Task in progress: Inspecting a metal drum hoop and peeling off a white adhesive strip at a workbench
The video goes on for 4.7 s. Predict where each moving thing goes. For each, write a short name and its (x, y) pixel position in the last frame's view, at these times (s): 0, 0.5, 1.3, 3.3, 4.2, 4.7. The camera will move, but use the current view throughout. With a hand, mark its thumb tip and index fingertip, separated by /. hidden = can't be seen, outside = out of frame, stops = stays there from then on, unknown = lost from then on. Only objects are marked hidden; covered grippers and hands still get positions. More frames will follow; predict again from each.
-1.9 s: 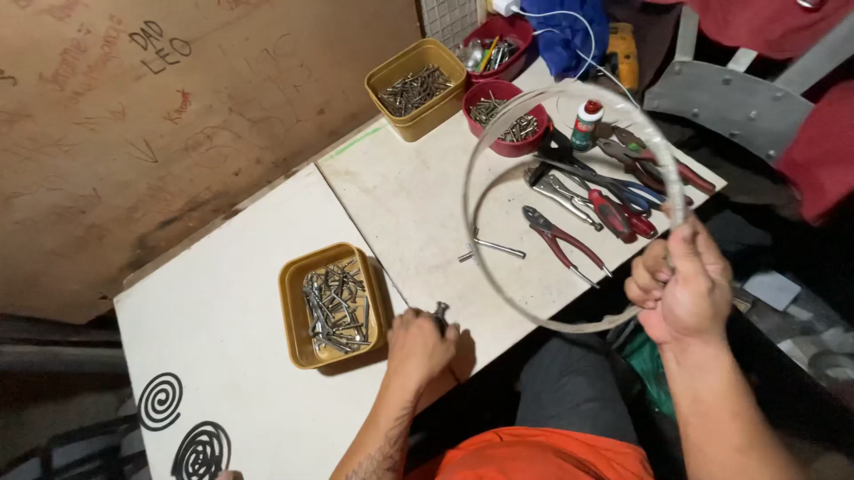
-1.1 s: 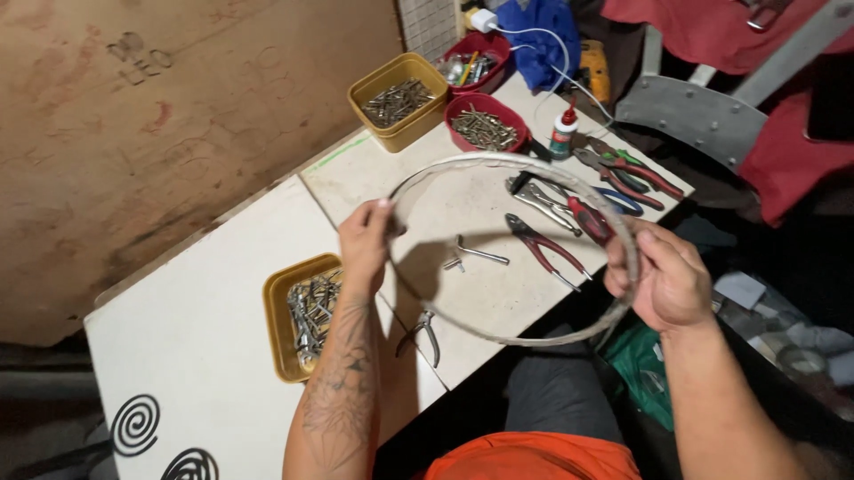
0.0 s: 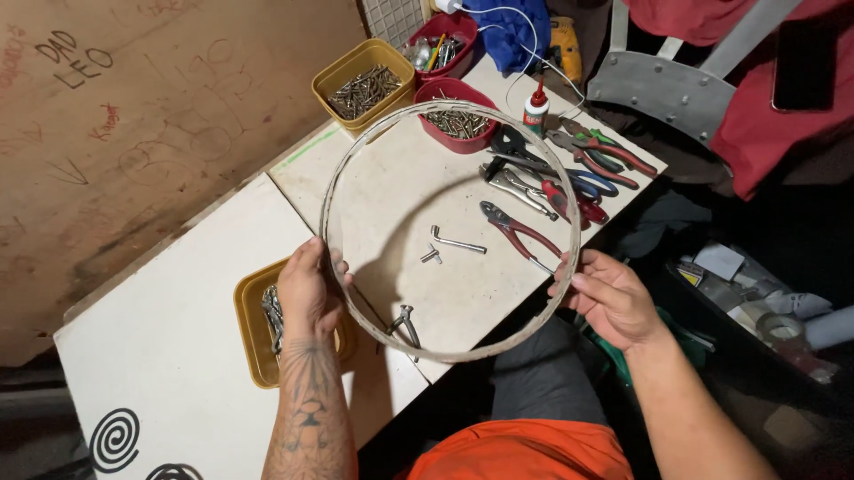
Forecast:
metal drum hoop: (451, 231) (444, 257) (526, 221) (460, 196) (437, 211) (404, 209)
small dark metal nippers: (403, 328) (403, 328) (403, 328) (241, 374) (366, 402) (377, 379)
yellow tub of metal rods: (270, 324) (270, 324) (270, 324) (302, 334) (315, 323) (315, 323)
left hand: (316, 239)/(322, 244) (310, 251)/(313, 248) (438, 186)/(412, 145) (275, 372)/(262, 353) (391, 412)/(380, 426) (388, 404)/(402, 380)
right hand: (574, 279)/(564, 257) (579, 280)/(564, 264) (605, 177)/(604, 148) (582, 123)/(590, 136) (484, 120)/(480, 101) (437, 113)/(420, 95)

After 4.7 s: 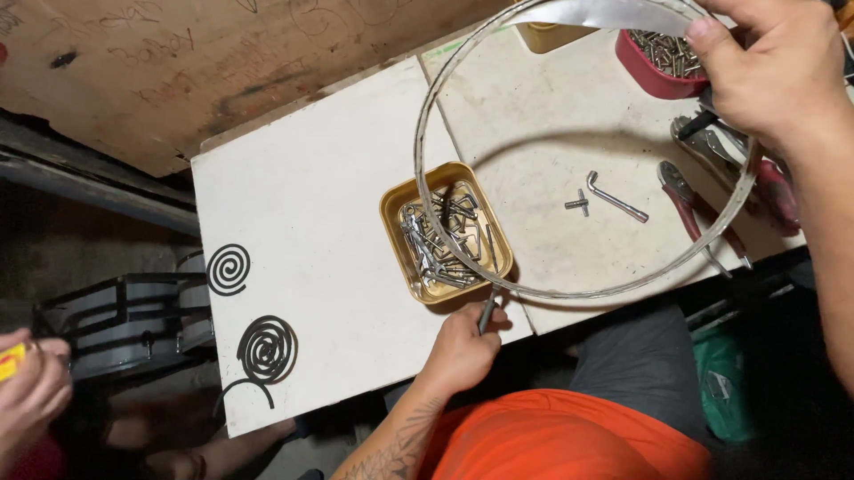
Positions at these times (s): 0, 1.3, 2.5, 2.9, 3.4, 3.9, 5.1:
metal drum hoop: (587, 143) (592, 142) (598, 154) (608, 157) (608, 158) (608, 157) (583, 146)
left hand: (487, 339)/(504, 321) (490, 335)/(506, 330) (488, 326)/(487, 338) (484, 340)/(499, 335) (482, 331)/(493, 329) (482, 323)/(484, 334) (491, 349)/(510, 340)
right hand: (702, 28)/outside (700, 22)/(690, 2) (705, 31)/(686, 13) (716, 32)/outside (713, 38)/outside (712, 26)/outside (720, 49)/(717, 19)

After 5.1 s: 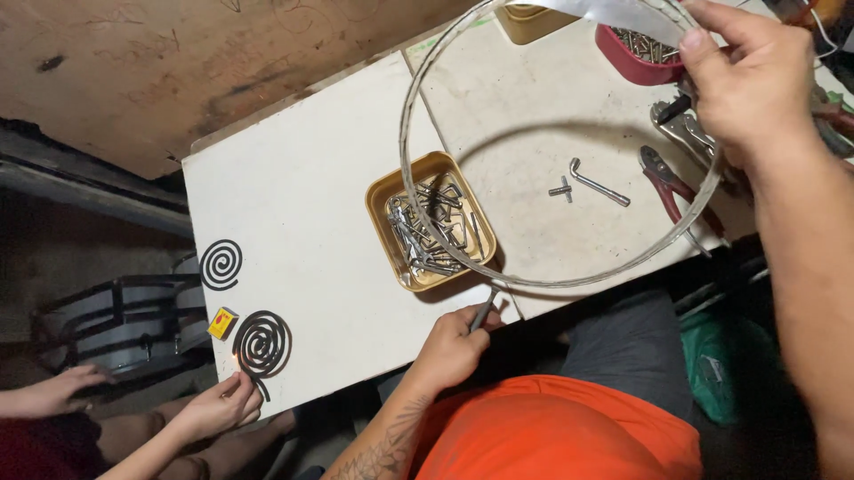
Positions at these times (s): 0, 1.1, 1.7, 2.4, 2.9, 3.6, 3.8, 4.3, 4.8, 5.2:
left hand: (479, 337)/(499, 327) (477, 323)/(490, 323) (493, 318)/(493, 326) (483, 324)/(494, 319) (480, 316)/(476, 327) (483, 324)/(495, 319) (486, 315)/(496, 325) (476, 321)/(489, 322) (486, 321)/(491, 329) (481, 316)/(477, 332)
right hand: (688, 33)/(685, 4) (684, 36)/(680, 9) (694, 43)/(698, 15) (710, 66)/(714, 37) (712, 70)/(715, 40) (723, 97)/(735, 64) (727, 109)/(739, 71) (731, 111)/(743, 79) (727, 132)/(746, 94) (736, 137)/(747, 106)

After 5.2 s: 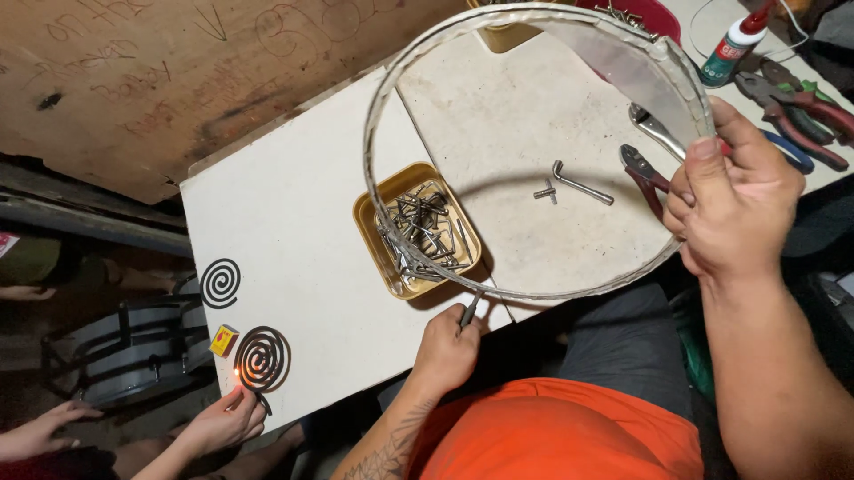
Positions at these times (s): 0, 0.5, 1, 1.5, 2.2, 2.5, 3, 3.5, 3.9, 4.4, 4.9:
left hand: (472, 320)/(469, 336) (472, 331)/(483, 329) (470, 323)/(462, 337) (469, 333)/(483, 330) (471, 327)/(470, 336) (472, 330)/(484, 327) (481, 339)/(497, 334) (486, 324)/(477, 339) (477, 324)/(473, 338) (457, 332)/(468, 337) (469, 336)/(481, 340)
right hand: (696, 134)/(706, 103) (699, 144)/(713, 112) (702, 148)/(709, 121) (700, 158)/(710, 129) (700, 161)/(711, 136) (704, 170)/(723, 143) (700, 177)/(712, 149) (699, 197)/(715, 166) (684, 184)/(681, 178) (684, 177)/(667, 185) (686, 186)/(667, 197)

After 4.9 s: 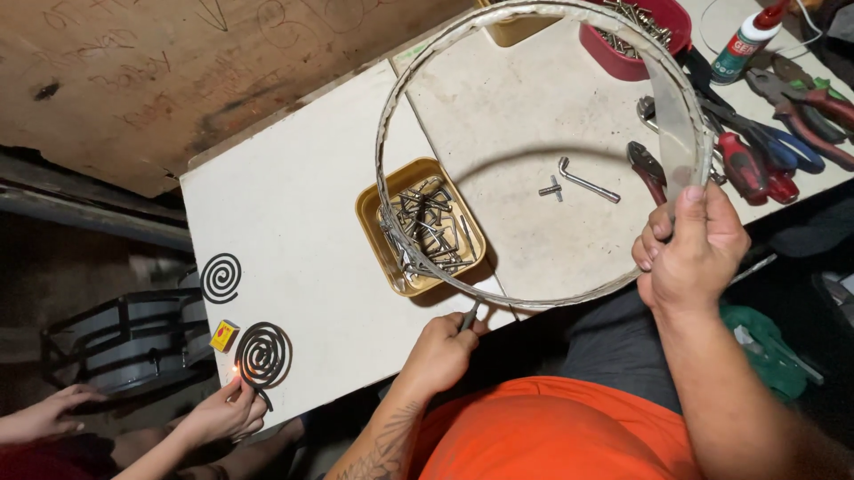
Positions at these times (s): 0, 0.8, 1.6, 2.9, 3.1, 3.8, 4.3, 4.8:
right hand: (695, 184)/(675, 195) (699, 198)/(684, 223) (689, 201)/(674, 232) (699, 176)/(678, 200) (704, 183)/(680, 193) (700, 180)/(675, 192) (705, 197)/(679, 210) (693, 181)/(674, 204)

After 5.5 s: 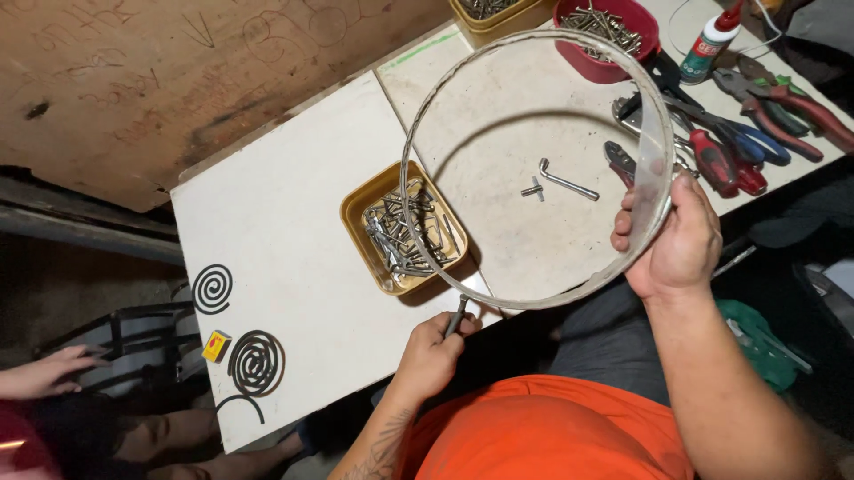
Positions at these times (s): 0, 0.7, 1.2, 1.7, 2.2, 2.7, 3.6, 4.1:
metal drum hoop: (536, 168) (524, 158) (474, 174) (491, 163) (496, 162) (499, 166) (512, 145) (499, 154)
small dark metal nippers: (455, 320) (425, 311) (429, 310) (425, 333) (441, 327) (439, 322) (449, 316) (451, 308)
left hand: (455, 338)/(475, 331) (435, 327)/(447, 317) (430, 323)/(441, 312) (429, 345)/(438, 336) (442, 346)/(458, 331) (445, 331)/(442, 344) (452, 332)/(463, 330) (456, 316)/(447, 332)
right hand: (678, 178)/(655, 177) (631, 255)/(632, 210) (589, 267)/(591, 235) (621, 163)/(616, 170) (630, 166)/(625, 175) (633, 178)/(628, 185) (651, 183)/(638, 190) (643, 197)/(631, 202)

